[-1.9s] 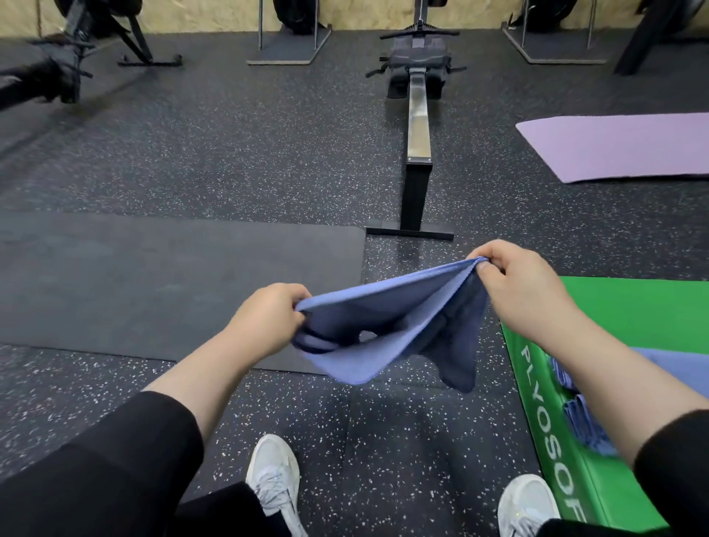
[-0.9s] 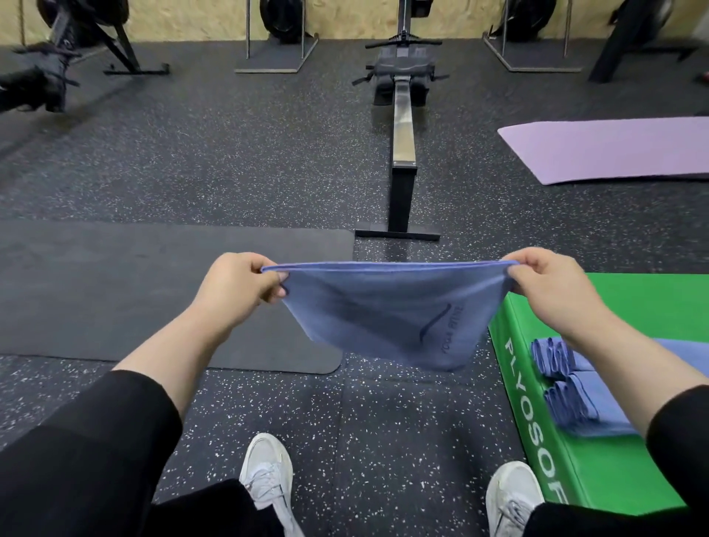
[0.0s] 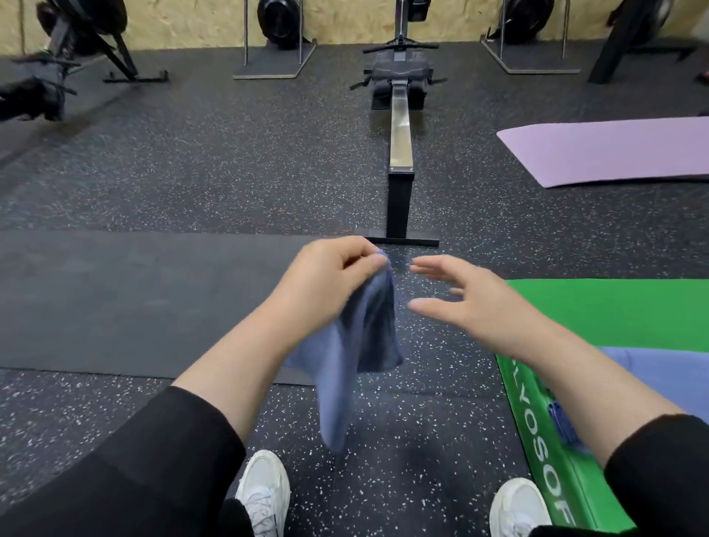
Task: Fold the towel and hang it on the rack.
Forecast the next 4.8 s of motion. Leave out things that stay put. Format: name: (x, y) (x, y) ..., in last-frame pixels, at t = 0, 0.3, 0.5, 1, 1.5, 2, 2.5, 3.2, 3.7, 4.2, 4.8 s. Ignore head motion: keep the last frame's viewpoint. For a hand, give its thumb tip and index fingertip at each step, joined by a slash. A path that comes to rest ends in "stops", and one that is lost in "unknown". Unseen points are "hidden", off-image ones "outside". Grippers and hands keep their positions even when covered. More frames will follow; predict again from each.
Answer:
blue microfiber towel: (352, 338) (353, 338) (386, 318) (389, 301) (383, 280) (387, 305) (388, 312) (392, 256) (401, 307) (384, 300) (399, 315)
left hand: (379, 258)/(381, 269) (381, 253)/(370, 261) (358, 297)/(342, 311) (305, 276)/(288, 290) (274, 232)/(281, 248) (312, 244)/(310, 262) (381, 259)/(388, 268) (395, 277)/(414, 287) (377, 300)/(372, 294) (345, 267)/(332, 265) (371, 262)/(349, 278)
right hand: (409, 308)/(409, 266) (364, 274)/(373, 283) (392, 253)/(385, 259) (478, 235)/(463, 240) (490, 238)/(468, 236) (463, 261)/(458, 264) (403, 268)/(387, 273) (404, 264)/(390, 273) (425, 261)/(403, 263) (444, 262)/(424, 261) (437, 250)/(419, 241)

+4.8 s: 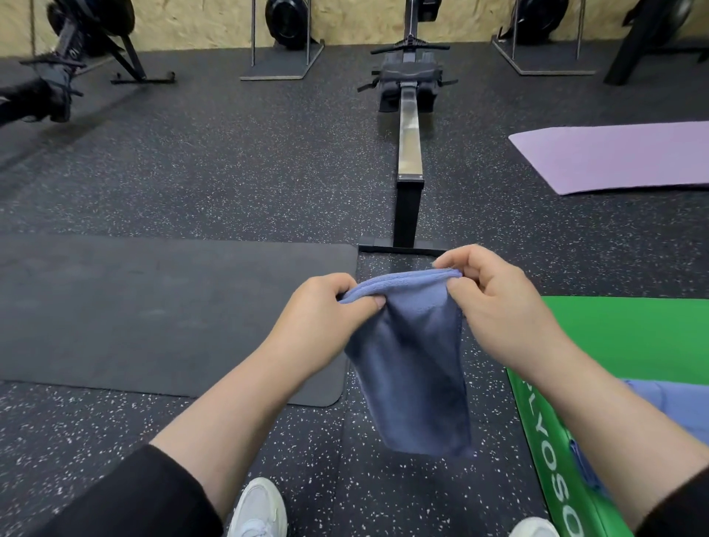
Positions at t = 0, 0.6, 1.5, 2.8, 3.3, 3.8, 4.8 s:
blue microfiber towel: (410, 360) (387, 360) (400, 319) (403, 269) (403, 344) (392, 263) (413, 346)
left hand: (378, 295)/(353, 314) (375, 303)/(346, 325) (383, 315)/(418, 318) (406, 286)/(403, 242) (374, 295)/(361, 324) (413, 315)/(422, 284) (421, 382)/(423, 361)
right hand: (454, 283)/(434, 273) (406, 311)/(414, 322) (410, 300)/(400, 288) (415, 280)/(401, 271) (429, 286)/(414, 291) (400, 273)/(396, 298) (423, 263)/(408, 254)

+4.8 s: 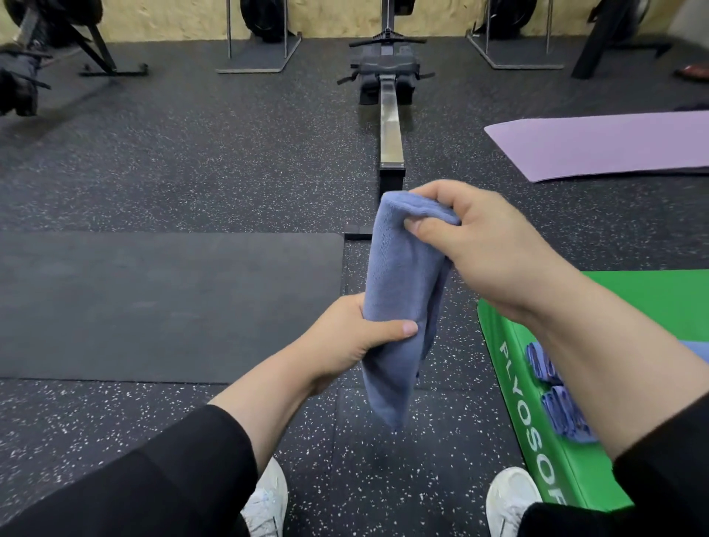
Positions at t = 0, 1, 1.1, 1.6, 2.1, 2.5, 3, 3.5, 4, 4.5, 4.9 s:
blue microfiber towel: (401, 297) (392, 224) (394, 231) (392, 278) (485, 318) outside outside outside outside outside outside
left hand: (409, 331)/(410, 314) (401, 279)/(338, 222) (367, 282)/(340, 221) (371, 275)/(382, 270) (464, 321)/(473, 306) outside outside outside outside outside outside
right hand: (408, 221)/(395, 213) (446, 191)/(432, 184) (466, 194)/(452, 187) (422, 269)/(450, 208) (493, 331)/(493, 331) outside outside outside outside outside outside

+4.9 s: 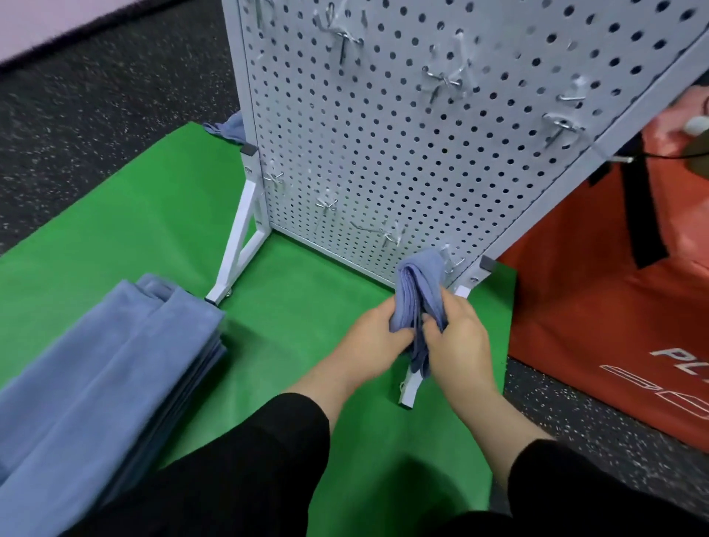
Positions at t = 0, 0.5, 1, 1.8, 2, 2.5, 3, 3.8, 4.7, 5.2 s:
blue microfiber towel: (116, 410) (116, 410) (116, 410) (115, 414) (166, 368) (307, 292) (331, 266) (350, 235) (338, 263) (334, 246)
left hand: (408, 333)/(419, 315) (364, 349)/(380, 321) (101, 339)/(99, 330) (101, 367)/(93, 364) (158, 315)/(161, 318) (275, 316)/(275, 247) (294, 279)/(300, 240) (307, 242)/(311, 227) (318, 274)/(307, 228) (297, 258)/(302, 237)
right hand: (428, 319)/(431, 290) (416, 338)/(428, 318) (170, 391)/(150, 350) (170, 393)/(163, 331) (197, 354)/(208, 336) (291, 298)/(315, 317) (337, 275)/(347, 295) (367, 242)/(360, 244) (338, 264)/(344, 266) (350, 252)/(342, 248)

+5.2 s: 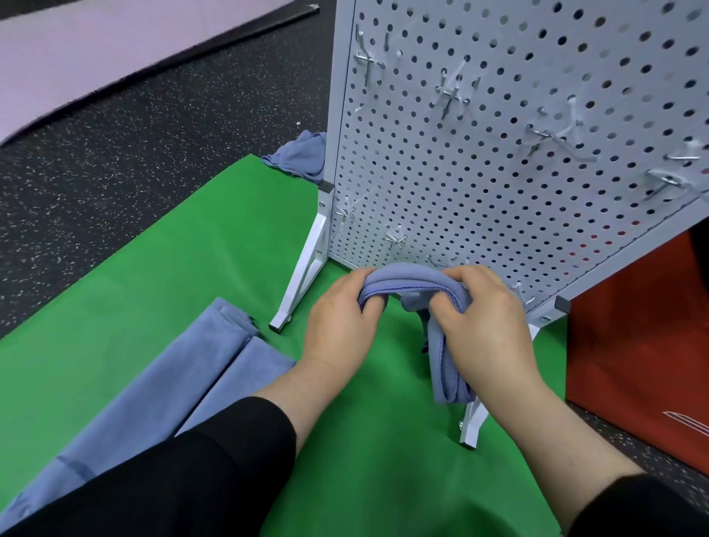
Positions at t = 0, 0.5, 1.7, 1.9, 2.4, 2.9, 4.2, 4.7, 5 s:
blue microfiber towel: (412, 282) (435, 245) (431, 289) (427, 291) (421, 288) stops
blue microfiber towel: (238, 387) (238, 387) (238, 387) (238, 387) (238, 387) (238, 387) (232, 399) (318, 302) (329, 262)
left hand: (378, 293)/(381, 273) (400, 257)/(406, 253) (414, 276)/(412, 246) (422, 314)/(410, 255) (360, 314)/(372, 295) (190, 366)/(178, 375) (240, 359)/(226, 373) (314, 323)/(300, 252) (297, 274)/(307, 239)
right hand: (441, 291)/(432, 287) (466, 255)/(463, 231) (440, 288)/(447, 272) (436, 297)/(449, 265) (394, 364)/(408, 391) (235, 430)/(231, 401) (297, 397)/(282, 350) (319, 302)/(333, 316) (341, 276)/(341, 273)

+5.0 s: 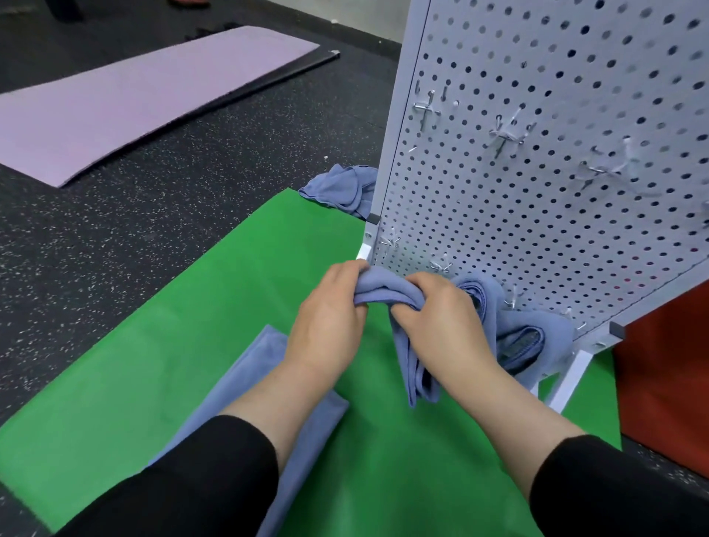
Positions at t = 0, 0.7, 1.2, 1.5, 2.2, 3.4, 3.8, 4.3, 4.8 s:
blue microfiber towel: (388, 290) (378, 267) (380, 287) stops
blue microfiber towel: (230, 387) (230, 387) (230, 387) (230, 387) (198, 448) (606, 307) outside outside outside
left hand: (356, 302)/(366, 269) (353, 293)/(362, 259) (257, 357)/(262, 352) (200, 409)/(191, 390) (217, 398)/(202, 409) (568, 313)/(590, 264) (670, 307)/outside outside (693, 324)/(683, 244)
right hand: (401, 303)/(400, 301) (389, 290)/(393, 263) (308, 418)/(302, 408) (279, 477)/(269, 445) (263, 448)/(253, 361) (640, 326)/(706, 347) outside outside (697, 352)/outside

